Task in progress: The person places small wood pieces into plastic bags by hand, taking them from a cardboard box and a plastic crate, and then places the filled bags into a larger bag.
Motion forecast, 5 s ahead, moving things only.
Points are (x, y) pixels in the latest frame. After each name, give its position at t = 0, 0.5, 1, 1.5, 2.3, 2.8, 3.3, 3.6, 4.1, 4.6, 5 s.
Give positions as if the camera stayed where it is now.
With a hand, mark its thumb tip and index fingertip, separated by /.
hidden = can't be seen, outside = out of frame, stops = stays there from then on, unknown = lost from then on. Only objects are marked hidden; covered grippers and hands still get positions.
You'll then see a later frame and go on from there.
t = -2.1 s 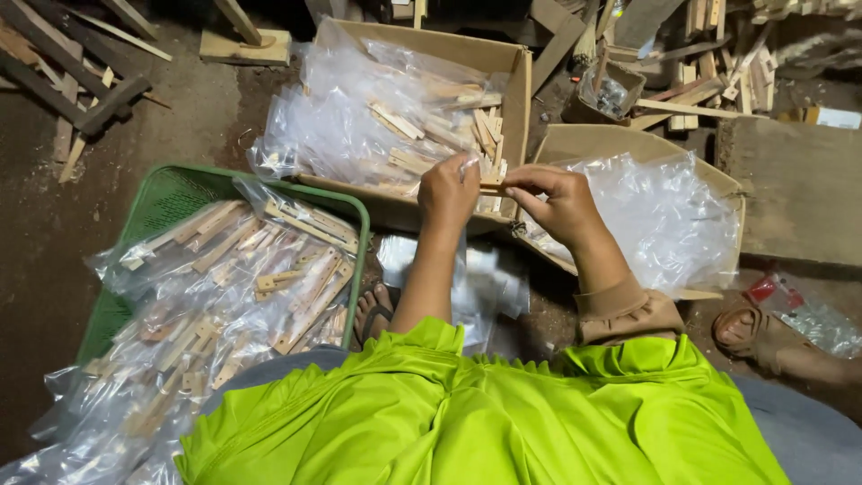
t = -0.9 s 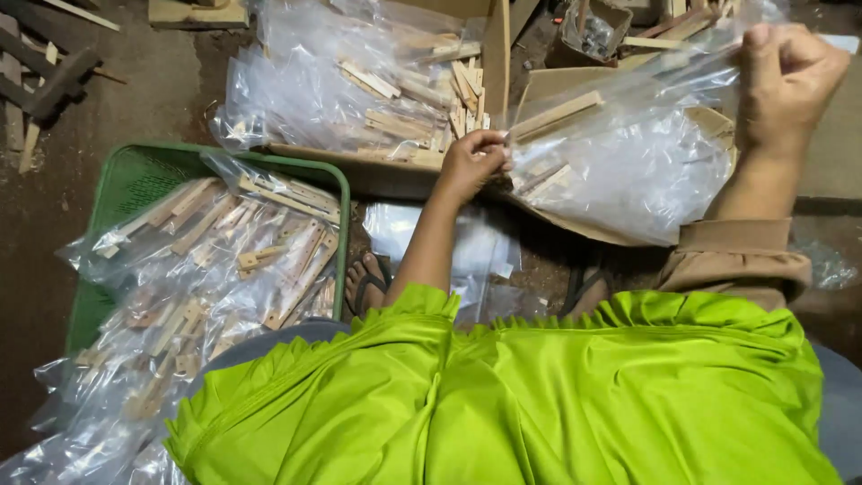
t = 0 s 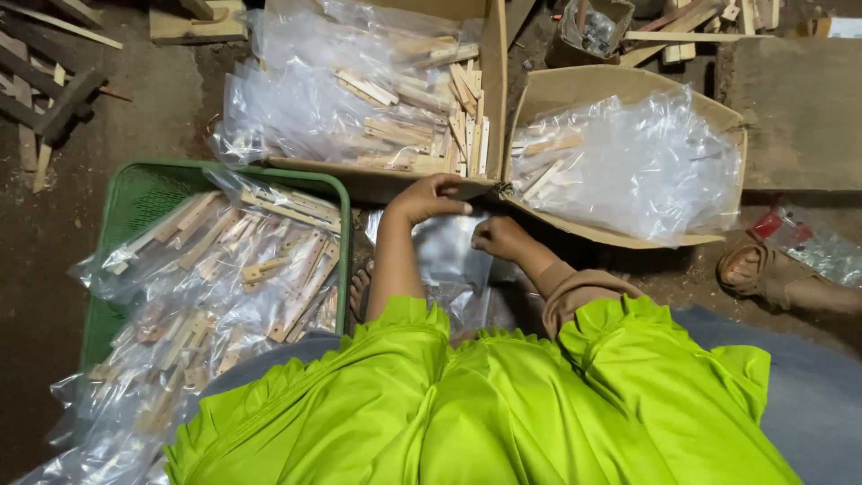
clear plastic bag: (455, 249) (449, 187) (479, 162) (527, 154) (441, 172) (352, 108) (356, 158) (382, 139) (448, 174) (478, 151) (614, 82)
small wood pieces: hidden hidden hidden hidden hidden hidden hidden (448, 82) (451, 177) (508, 150) (548, 131)
left hand: (474, 210)/(461, 182) (442, 164)/(432, 163) (440, 199)/(435, 172) (456, 200)/(456, 199) (425, 169)/(435, 131) (313, 61)/(330, 63) (309, 118)/(320, 115) (338, 128)/(344, 109) (418, 136)/(425, 155) (468, 111)/(456, 148) (445, 211)/(452, 199)
right hand: (470, 244)/(472, 238) (476, 206)/(480, 199) (524, 145)/(530, 152) (618, 108)/(620, 116) (456, 154)/(470, 156) (462, 88)/(466, 80) (471, 115)/(468, 114) (469, 93)/(459, 75) (465, 177)/(451, 165) (463, 176)/(475, 166) (661, 52)/(678, 75)

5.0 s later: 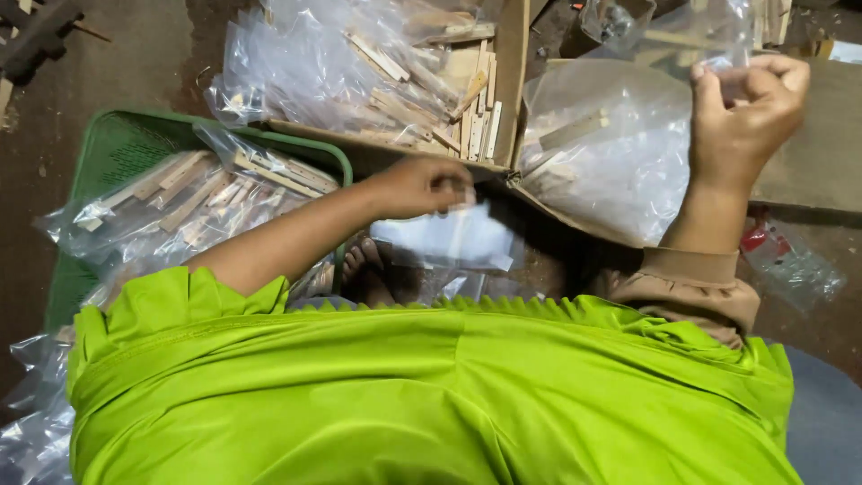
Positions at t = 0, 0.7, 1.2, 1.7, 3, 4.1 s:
clear plastic bag: (640, 88) (608, 167) (608, 167) hidden hidden hidden
small wood pieces: (575, 129) (555, 177) (555, 177) (555, 177) (555, 177) hidden
clear plastic bag: hidden hidden (455, 236) (440, 219) (459, 233) (402, 204)
left hand: (467, 200)/(472, 188) (412, 291)/(407, 280) (457, 201)/(436, 229) (437, 209)/(442, 182) (456, 233)/(448, 186) (389, 183)/(396, 180)
right hand: (700, 63)/(715, 90) (490, 255)/(488, 252) (448, 223)/(457, 235) (467, 238)/(488, 242) (484, 177)/(503, 194) (477, 99)/(479, 90)

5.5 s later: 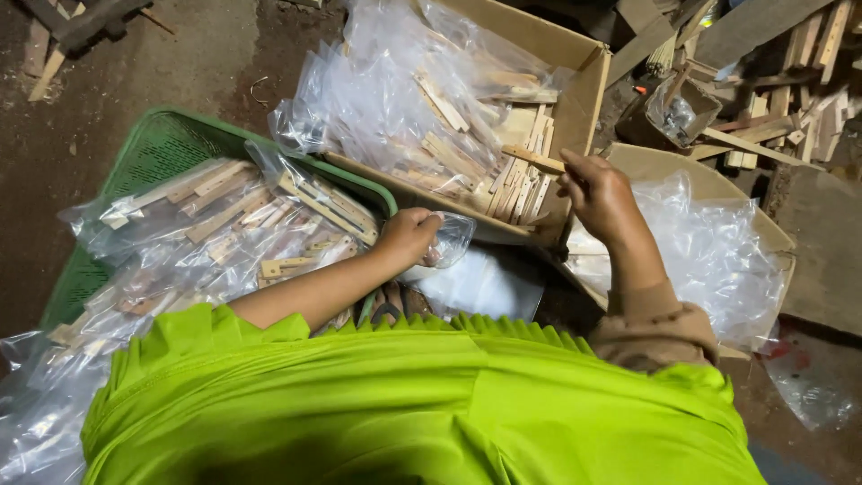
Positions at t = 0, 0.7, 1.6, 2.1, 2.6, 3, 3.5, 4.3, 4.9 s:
clear plastic bag: (448, 240) (477, 258) (485, 286) (604, 260) (756, 271) (757, 268) (656, 264) hidden hidden
small wood pieces: (536, 159) (494, 247) (521, 280) (541, 303) (675, 286) (729, 267) (666, 258) (588, 247) (588, 247)
left hand: (435, 218)/(439, 222) (477, 225)/(480, 242) (522, 256)/(543, 211) (524, 355)/(529, 344) (480, 301)/(477, 298) (391, 323)/(395, 312) (293, 418)/(310, 399) (427, 338)/(415, 321) (418, 315)/(412, 284)
right hand: (563, 182)/(559, 157) (517, 264)/(512, 250) (542, 291)/(501, 270) (681, 270)/(675, 271) outside (833, 234)/(824, 251) (538, 278)/(535, 267) (454, 348)/(441, 317) (443, 342)/(450, 339)

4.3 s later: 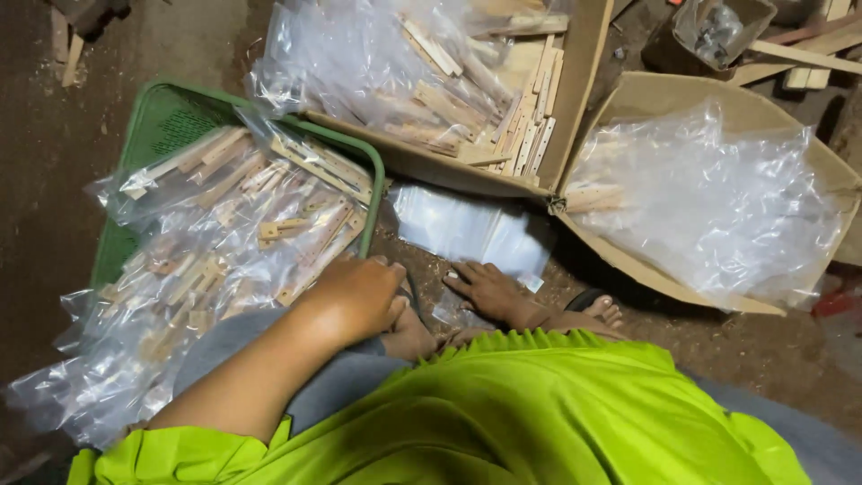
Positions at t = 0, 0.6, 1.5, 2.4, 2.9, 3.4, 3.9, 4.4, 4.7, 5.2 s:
clear plastic bag: (465, 310) (465, 310) (493, 317) (413, 310) (398, 210) (418, 213) (403, 222) (356, 181) (358, 178) (380, 194)
left hand: (403, 300)/(395, 283) (399, 277)/(395, 247) (394, 302)/(391, 256) (372, 267)/(390, 264) (311, 199)/(320, 196) (409, 259)/(407, 263) (395, 246)/(406, 224) (345, 178)/(358, 172) (344, 169)/(355, 167) (365, 165)/(373, 164)
right hand: (459, 307)/(445, 277) (449, 302)/(457, 299) (474, 325)/(473, 324) (460, 265)/(412, 203) (497, 160)/(496, 181) (412, 243)/(436, 260) (428, 226)/(429, 205) (495, 153)/(499, 155) (514, 145)/(515, 150) (533, 105)/(518, 95)

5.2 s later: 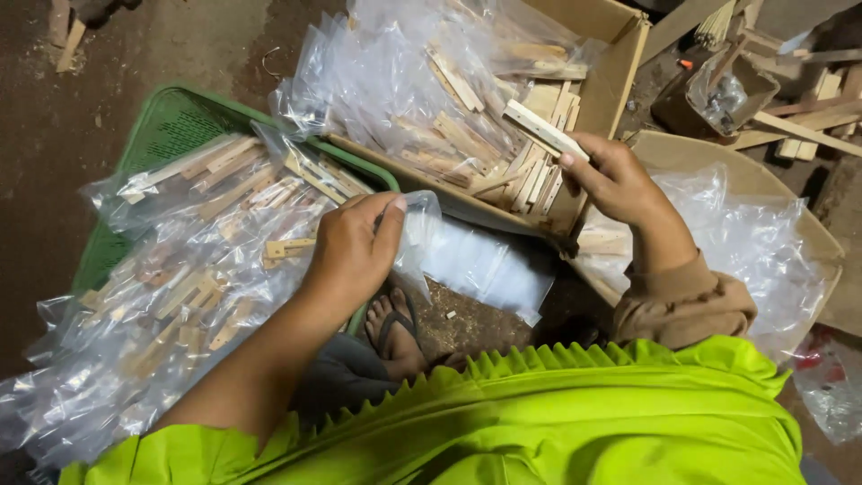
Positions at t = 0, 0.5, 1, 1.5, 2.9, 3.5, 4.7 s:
clear plastic bag: (416, 240) (439, 237) (456, 249) (579, 248) (705, 196) stops
small wood pieces: (545, 132) (471, 231) (476, 257) (481, 286) (633, 187) stops
clear plastic bag: hidden hidden hidden hidden hidden (473, 304) (433, 265)
left hand: (400, 207)/(406, 205) (433, 225)/(431, 240) (447, 249)/(451, 266) (491, 358)/(487, 358) (403, 262)/(411, 251) (446, 293)/(455, 288) (390, 246)/(372, 266)
right hand: (561, 157)/(547, 144) (487, 273)/(481, 243) (452, 319)/(458, 279) (725, 224)/(715, 237) (471, 272)/(474, 269) (504, 261)/(498, 231) (500, 220)/(529, 205)

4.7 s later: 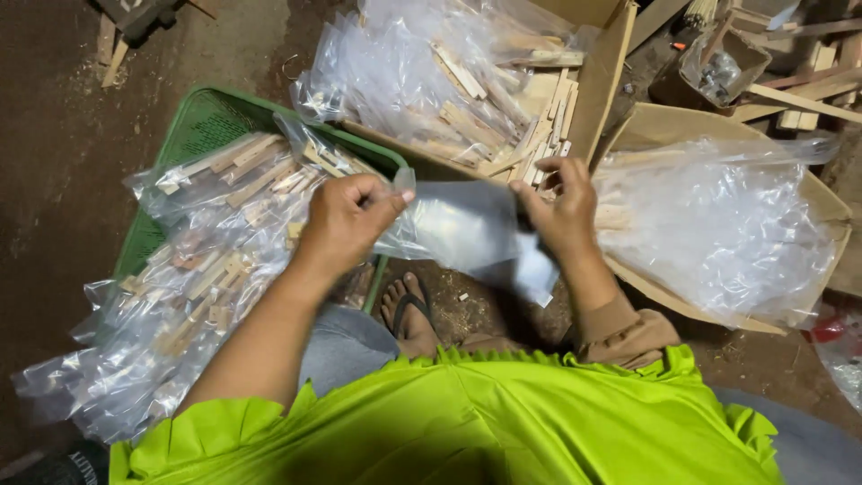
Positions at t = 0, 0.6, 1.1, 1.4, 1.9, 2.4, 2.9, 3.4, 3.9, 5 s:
clear plastic bag: (451, 222) (445, 231) (415, 178) (415, 171) (423, 184) (417, 185) (445, 192) (466, 218) (472, 241) (718, 201)
small wood pieces: hidden hidden hidden hidden hidden (503, 143) (489, 190) (488, 227) (488, 276) (657, 234)
left hand: (412, 197)/(396, 216) (446, 206)/(458, 225) (401, 178)/(406, 173) (391, 162)/(401, 155) (401, 170)/(410, 167) (398, 174)/(403, 170) (431, 173)/(432, 189) (458, 205)/(467, 208) (476, 263)/(478, 182) (469, 280)/(483, 249)
right hand: (513, 184)/(539, 168) (463, 242)/(473, 243) (494, 143)/(496, 136) (527, 133)/(530, 139) (521, 168)/(520, 160) (521, 134)/(533, 149) (528, 196)/(522, 175) (454, 248)/(447, 234) (477, 264)/(467, 259) (790, 123)/(780, 135)

